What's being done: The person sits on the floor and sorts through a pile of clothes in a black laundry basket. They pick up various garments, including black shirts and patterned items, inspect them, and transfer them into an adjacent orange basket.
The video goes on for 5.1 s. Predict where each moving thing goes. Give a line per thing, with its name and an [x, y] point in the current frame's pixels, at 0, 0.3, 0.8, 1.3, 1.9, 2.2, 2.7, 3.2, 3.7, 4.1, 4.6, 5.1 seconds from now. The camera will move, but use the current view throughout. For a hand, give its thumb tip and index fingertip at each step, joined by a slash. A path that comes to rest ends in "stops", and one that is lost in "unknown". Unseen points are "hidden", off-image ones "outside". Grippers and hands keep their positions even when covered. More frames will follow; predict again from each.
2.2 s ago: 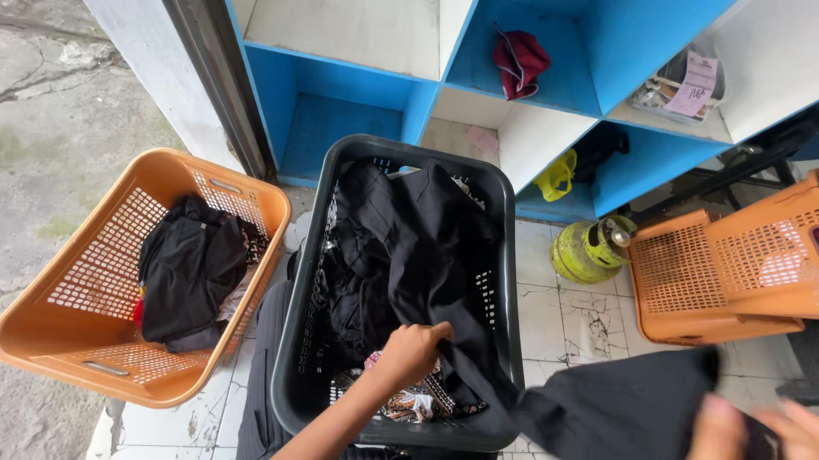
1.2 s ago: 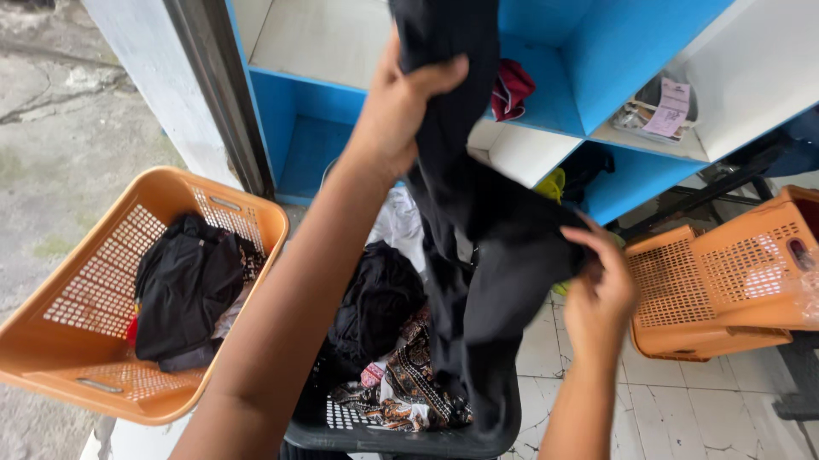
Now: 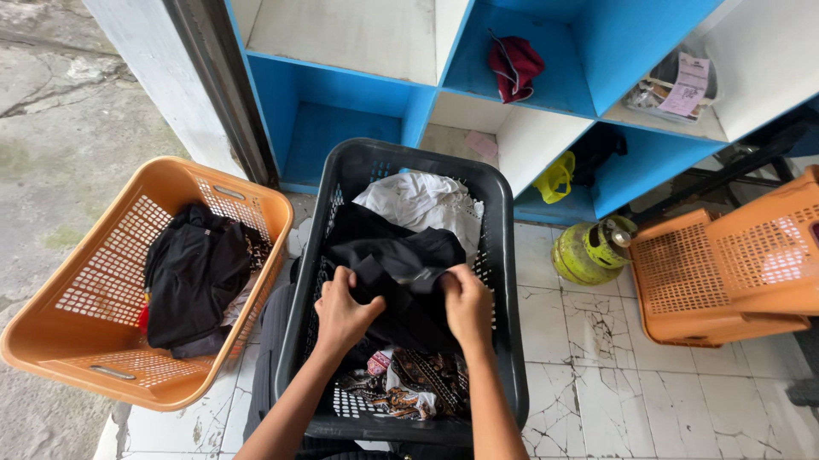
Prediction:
black garment: [403, 275] [424, 321] [425, 310] [389, 311] [419, 329] [425, 332] [393, 312] [386, 311] [418, 286] [460, 266] [426, 278] [425, 286]
left hand: [381, 298]/[350, 287] [393, 311]/[365, 265] [362, 273]/[387, 281] [340, 268]/[378, 277] [398, 326]/[372, 276] [393, 293]/[396, 289] [367, 260]/[381, 257] [364, 250]/[381, 249] [397, 326]/[395, 254] [355, 256]/[332, 228] [420, 285]/[427, 278] [387, 274]/[400, 286]
right hand: [447, 274]/[446, 271] [500, 246]/[494, 264] [518, 247]/[533, 240] [400, 299]/[397, 290] [471, 277]/[466, 272] [524, 255]/[536, 261] [389, 352]/[396, 323] [420, 338]/[430, 322] [470, 262]/[466, 270] [596, 270]/[587, 271] [471, 289]/[476, 271] [488, 293]/[487, 295]

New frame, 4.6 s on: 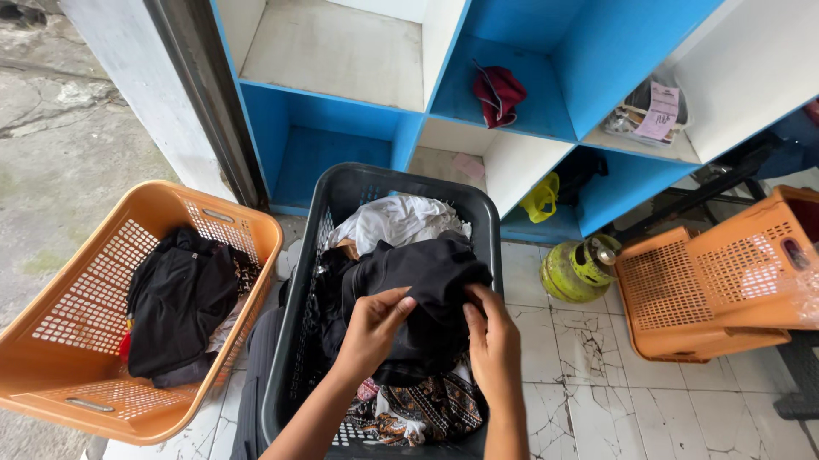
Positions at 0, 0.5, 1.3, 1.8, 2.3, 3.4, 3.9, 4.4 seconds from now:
black garment: [420, 294] [419, 302] [401, 307] [396, 298] [394, 301] [448, 284] [449, 278] [429, 265]
left hand: [414, 301]/[421, 293] [381, 290]/[394, 302] [365, 287]/[384, 295] [389, 319]/[394, 288] [395, 347]/[401, 313] [395, 252]/[401, 235] [429, 252]/[407, 221] [415, 274]/[430, 279]
right hand: [464, 304]/[468, 286] [480, 308]/[480, 309] [413, 321]/[439, 316] [432, 326]/[439, 320] [407, 342]/[408, 330] [555, 282]/[564, 288] [529, 275]/[533, 280] [477, 305]/[483, 287]

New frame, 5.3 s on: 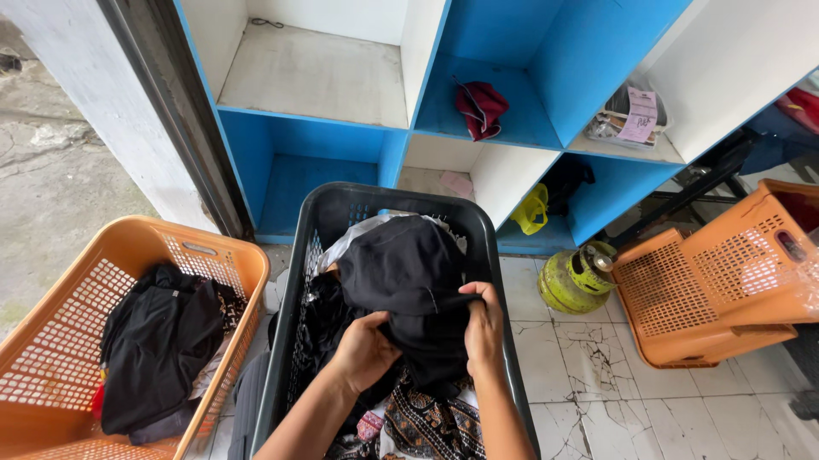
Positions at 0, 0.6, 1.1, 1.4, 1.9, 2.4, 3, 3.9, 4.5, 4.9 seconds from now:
black garment: [409, 287] [394, 278] [392, 293] [389, 293] [430, 289] [389, 290] [387, 293] [390, 294] [395, 291] [461, 292]
left hand: [385, 310]/[405, 310] [390, 295]/[407, 295] [405, 320]/[419, 336] [403, 329]/[399, 338] [347, 232]/[363, 250] [427, 293]/[417, 299] [401, 303]/[408, 305] [390, 317]/[404, 307] [423, 358]/[424, 295] [353, 247]/[362, 221]
right hand: [473, 305]/[460, 296] [428, 334]/[429, 324] [426, 363]/[421, 349] [421, 363]/[418, 341] [551, 347]/[563, 337] [435, 311]/[446, 299] [451, 324]/[441, 314] [461, 323]/[472, 321] [459, 331]/[452, 316] [657, 311]/[653, 299]

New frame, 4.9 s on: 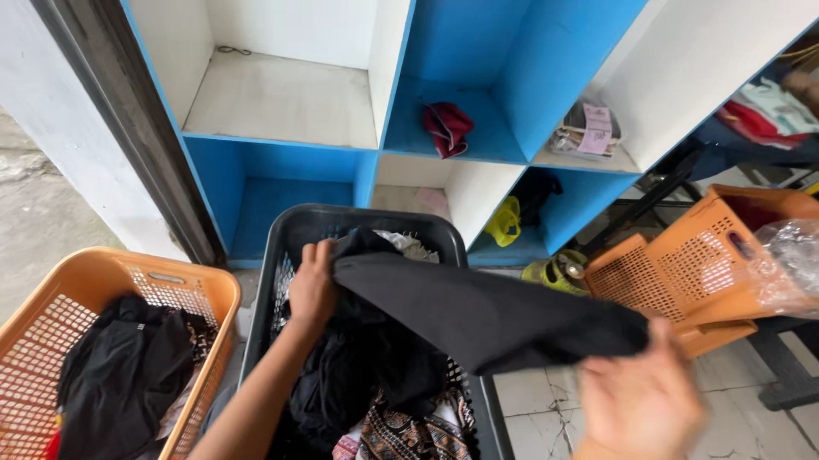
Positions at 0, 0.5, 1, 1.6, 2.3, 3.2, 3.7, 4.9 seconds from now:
black garment: [442, 313] [405, 315] [379, 313] [381, 325] [360, 313] stops
left hand: [334, 271]/[342, 244] [407, 318]/[396, 282] [383, 319]/[401, 327] [397, 348]/[408, 353] [409, 381]/[412, 349] [437, 394]/[404, 354] [383, 341]/[395, 352] [361, 336]/[377, 333]
right hand: [630, 325]/[626, 314] [489, 313]/[481, 313] [444, 341]/[449, 344] [466, 337]/[451, 335] [411, 373]/[422, 358] [491, 349]/[488, 361] [433, 345]/[431, 342] [435, 363]/[434, 357]

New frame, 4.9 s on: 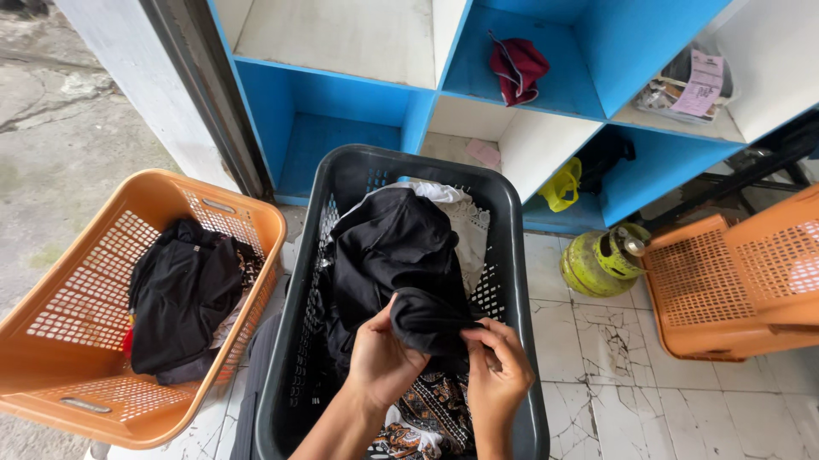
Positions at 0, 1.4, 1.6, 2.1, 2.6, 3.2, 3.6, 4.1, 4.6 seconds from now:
black garment: [399, 275] [413, 302] [422, 294] [409, 243] [520, 325] [389, 328] [420, 313] [484, 323] [422, 299]
left hand: [396, 297]/[415, 297] [412, 243]/[389, 240] [408, 224]/[408, 223] [336, 119]/[361, 124] [476, 364]/[553, 265] [420, 211]/[408, 199] [412, 218]/[390, 151] [466, 299]/[440, 244] [389, 203]/[415, 204]
right hand: [473, 336]/[473, 330] [621, 367]/[623, 354] [550, 352]/[575, 316] [520, 278]/[529, 257] [611, 203]/[628, 203] [462, 278]/[516, 226] [537, 278]/[521, 215] [593, 266]/[566, 198] [544, 247]/[569, 230]

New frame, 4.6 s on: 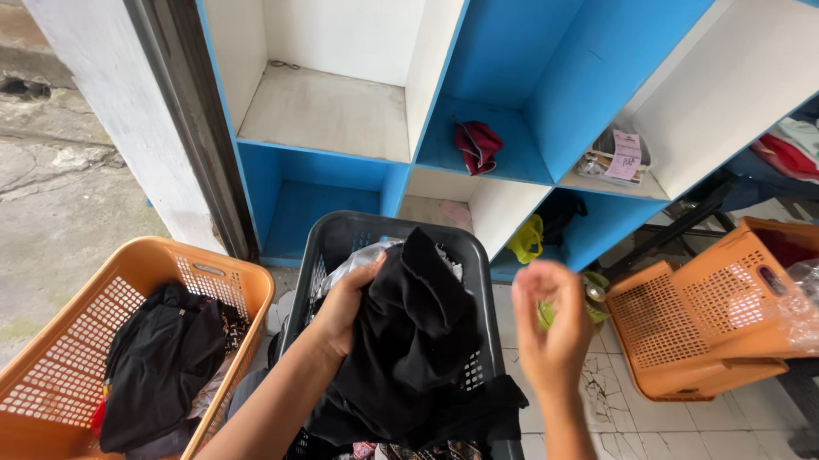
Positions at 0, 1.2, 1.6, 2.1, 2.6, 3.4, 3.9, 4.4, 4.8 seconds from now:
black garment: [409, 339] [421, 348] [405, 350] [480, 330] [448, 378] [415, 367] [437, 352] [452, 241] [406, 312]
left hand: [380, 260]/[401, 260] [407, 270]/[415, 276] [377, 258]/[395, 269] [402, 323]/[396, 305] [422, 348]/[421, 332] [380, 295]/[396, 307] [399, 288]/[385, 294] [397, 279]/[403, 279] [407, 326]/[382, 312]
right hand: [500, 287]/[516, 273] [493, 287]/[511, 283] [425, 352]/[419, 345] [603, 259]/[589, 257] [458, 329]/[467, 351] [410, 373]/[424, 358] [505, 276]/[492, 272] [542, 225]/[536, 214] [432, 324]/[450, 343]

